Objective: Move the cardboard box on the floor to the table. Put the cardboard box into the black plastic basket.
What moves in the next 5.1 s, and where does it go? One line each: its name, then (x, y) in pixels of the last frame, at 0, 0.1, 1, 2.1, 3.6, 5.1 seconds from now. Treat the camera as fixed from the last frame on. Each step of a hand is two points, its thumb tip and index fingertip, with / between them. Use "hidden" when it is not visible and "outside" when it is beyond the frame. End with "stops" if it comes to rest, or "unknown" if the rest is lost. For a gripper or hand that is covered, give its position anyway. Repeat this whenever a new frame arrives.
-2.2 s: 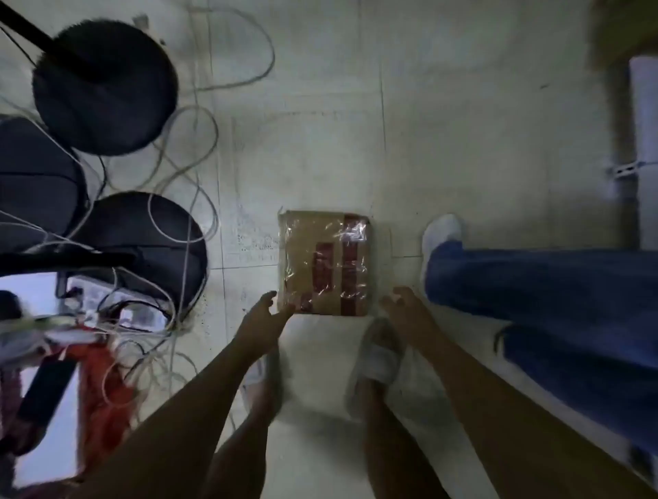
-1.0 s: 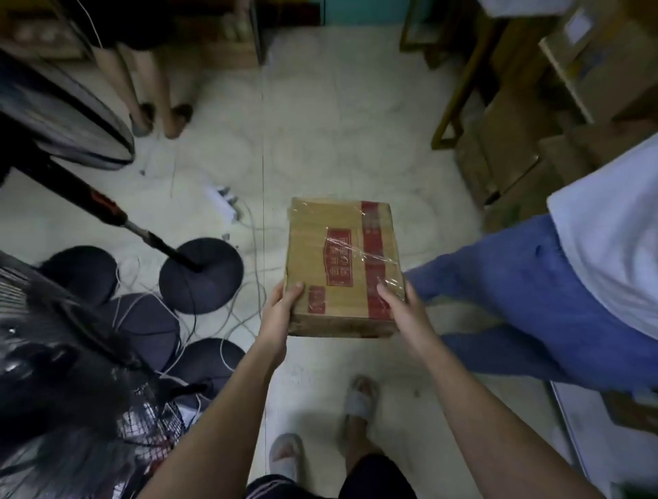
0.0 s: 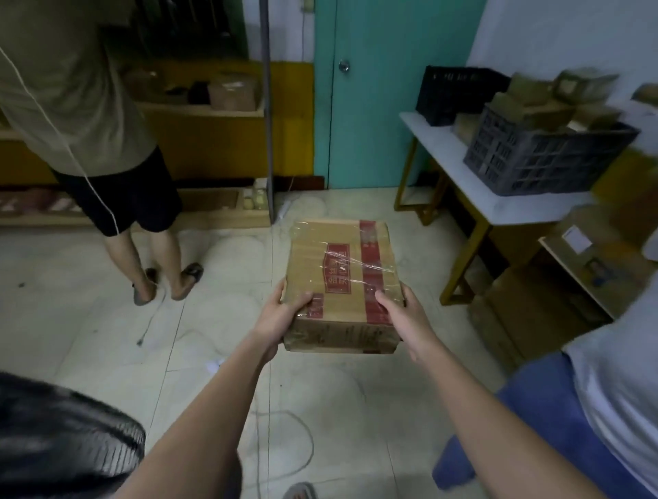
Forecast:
cardboard box with red tape: (341, 283) (341, 261) (356, 137) (395, 94) (446, 115) (448, 111)
left hand: (313, 291)/(302, 276) (312, 265)/(304, 249) (338, 133)/(326, 129) (383, 86)/(381, 85) (435, 111)/(446, 106) (435, 111)/(448, 109)
right hand: (375, 288)/(382, 280) (371, 266)/(379, 260) (376, 138)/(383, 135) (407, 92)/(415, 100) (448, 121)/(456, 126) (449, 116)/(459, 120)

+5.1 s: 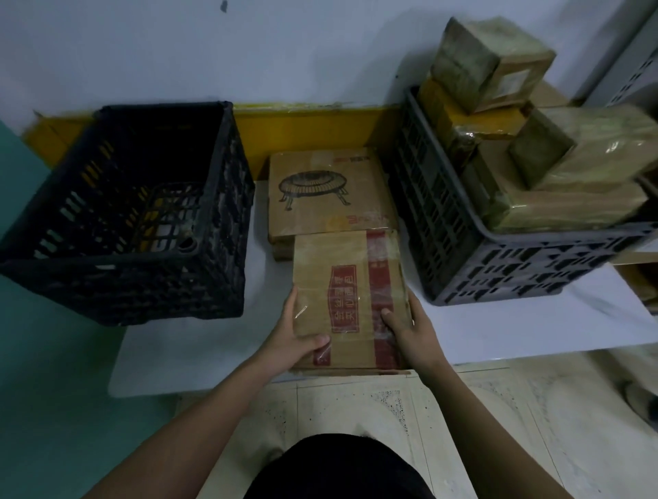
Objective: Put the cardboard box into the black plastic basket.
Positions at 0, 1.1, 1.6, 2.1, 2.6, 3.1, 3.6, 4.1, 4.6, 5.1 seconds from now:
cardboard box with red tape: (349, 300) (302, 306) (321, 300) (321, 308) (330, 286) (353, 231) (316, 144) (155, 106) (142, 169) (169, 199)
left hand: (334, 340)/(299, 285) (275, 291)/(266, 278) (277, 289)/(269, 278) (299, 285)/(272, 286) (277, 277)/(264, 271) (313, 215)/(299, 201) (280, 170)/(268, 153) (99, 123)/(67, 119) (80, 164)/(67, 168) (120, 203)/(109, 177)
right hand: (383, 309)/(395, 287) (324, 297)/(334, 276) (306, 300)/(318, 276) (313, 301)/(301, 295) (379, 288)/(382, 289) (408, 242)/(402, 240) (374, 157)/(375, 158) (275, 163)/(272, 171) (193, 187)/(215, 165) (202, 187)/(217, 168)

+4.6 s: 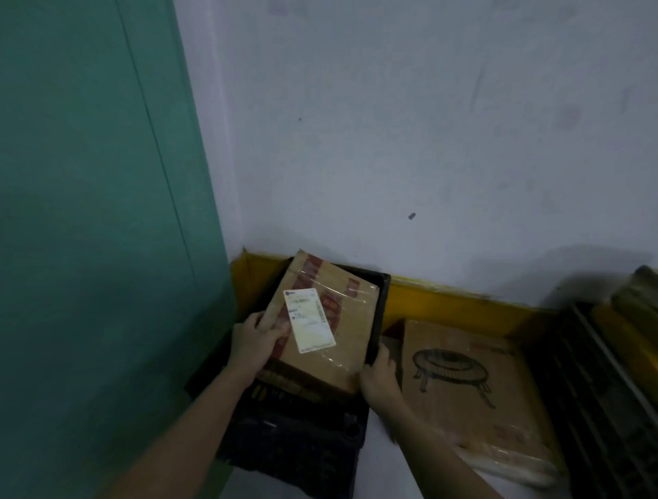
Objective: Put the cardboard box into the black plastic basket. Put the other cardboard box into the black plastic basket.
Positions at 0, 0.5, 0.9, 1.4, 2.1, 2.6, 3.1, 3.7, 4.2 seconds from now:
cardboard box with red tape: (319, 326) (320, 349) (308, 353) (313, 339) (313, 328) (314, 327) (308, 326) stops
left hand: (288, 321)/(270, 315) (287, 346)/(286, 320) (298, 388)/(298, 355) (301, 378)/(314, 351) (296, 360)/(317, 340) (308, 346)/(313, 329) (407, 302)/(400, 289) (451, 346)/(424, 335) (460, 404)/(405, 367)
right hand: (361, 359)/(379, 339) (365, 359)/(379, 341) (361, 363)/(384, 341) (362, 363)/(383, 339) (362, 357)/(382, 334) (360, 353)/(383, 332) (438, 329)/(437, 328) (539, 392)/(545, 387) (526, 418)/(548, 427)

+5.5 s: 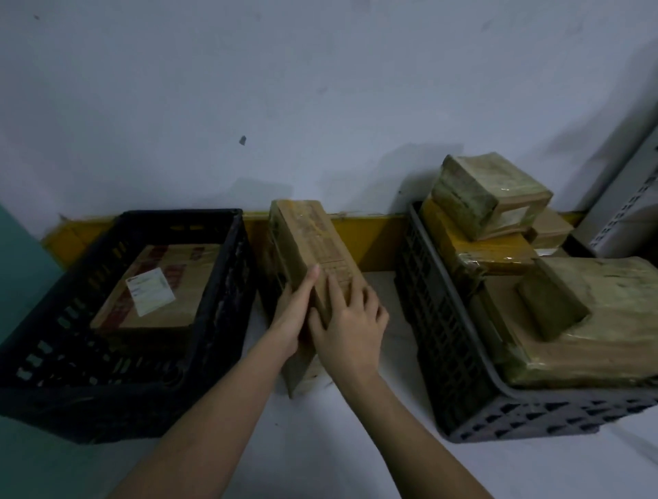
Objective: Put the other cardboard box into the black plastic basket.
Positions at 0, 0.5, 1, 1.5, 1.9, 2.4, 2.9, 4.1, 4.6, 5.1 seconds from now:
flat cardboard box with grill picture: (314, 288) (308, 295) (327, 312) (321, 310) (305, 269) (301, 247) (309, 253) (117, 268) (92, 272) (132, 280)
left hand: (321, 264)/(315, 273) (286, 279)/(297, 281) (305, 290)/(274, 288) (292, 309)/(270, 293) (232, 290)/(232, 270) (193, 257)/(208, 257) (202, 286)/(213, 277) outside outside outside
right hand: (314, 304)/(332, 275) (314, 299)/(325, 283) (307, 324)/(313, 305) (348, 320)/(341, 323) (385, 287)/(405, 280) (393, 278)/(386, 275) (396, 283)/(389, 279) (181, 279)/(183, 280) (160, 359)/(196, 308) (154, 360)/(197, 320)

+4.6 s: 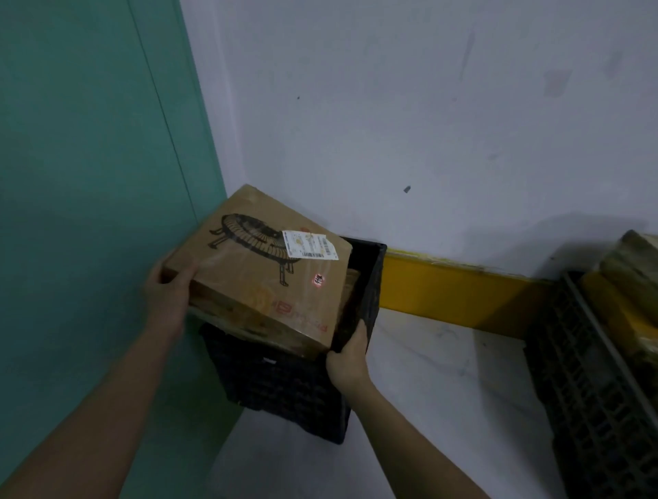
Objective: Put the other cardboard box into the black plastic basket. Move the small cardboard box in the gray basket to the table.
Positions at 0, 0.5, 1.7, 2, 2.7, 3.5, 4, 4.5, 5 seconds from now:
flat cardboard box with grill picture: (265, 270) (286, 283) (289, 284) (276, 278) stops
small taped cardboard box with labels: (634, 268) (634, 268) (634, 268) (634, 268) (634, 268) (627, 278) (614, 280) (597, 233) (518, 247)
left hand: (196, 260)/(181, 254) (226, 276)/(213, 266) (241, 277)/(217, 255) (319, 266)/(315, 264) (535, 261)/(500, 238) outside outside outside/(642, 237) (597, 256)/(546, 253)
right hand: (324, 350)/(352, 317) (325, 348)/(352, 327) (325, 341)/(347, 334) (368, 324)/(380, 332) (589, 287)/(589, 282) outside outside outside (650, 263)/(636, 263)

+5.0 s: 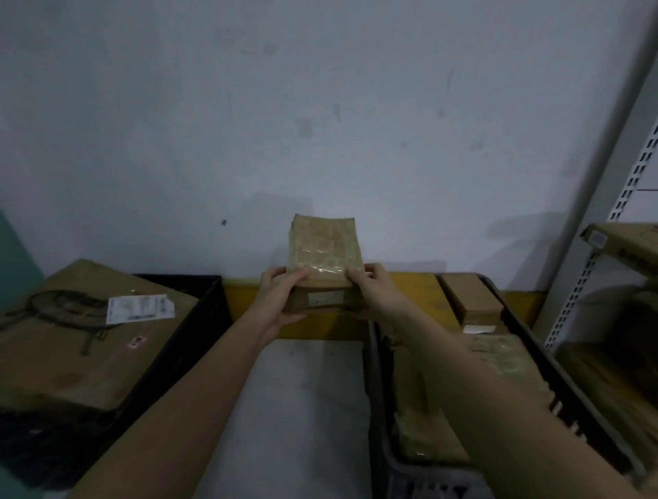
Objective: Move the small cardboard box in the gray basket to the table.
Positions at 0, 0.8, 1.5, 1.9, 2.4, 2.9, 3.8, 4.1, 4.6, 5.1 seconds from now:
small taped cardboard box with labels: (325, 261) (305, 306) (276, 321) (284, 325) (287, 327) (304, 321) (329, 323) (294, 324) (251, 383) (252, 443)
small tape-wrapped cardboard box: (499, 368) (499, 368) (499, 368) (499, 368) (499, 368) (499, 368) (471, 372) (383, 328) (313, 370) (306, 436)
left hand: (309, 267)/(291, 269) (282, 336)/(267, 292) (240, 329)/(240, 312) (234, 329)/(237, 318) (238, 334)/(242, 321) (271, 324)/(273, 314) (321, 308)/(327, 313) (283, 305)/(270, 302) (233, 351)/(232, 347) (229, 410)/(228, 411)
right hand: (346, 267)/(355, 267) (283, 319)/(291, 310) (294, 331)/(302, 322) (287, 347)/(308, 327) (292, 347)/(311, 331) (293, 333)/(323, 302) (430, 388)/(404, 327) (342, 304)/(355, 276) (282, 339)/(314, 334) (279, 409)/(309, 396)

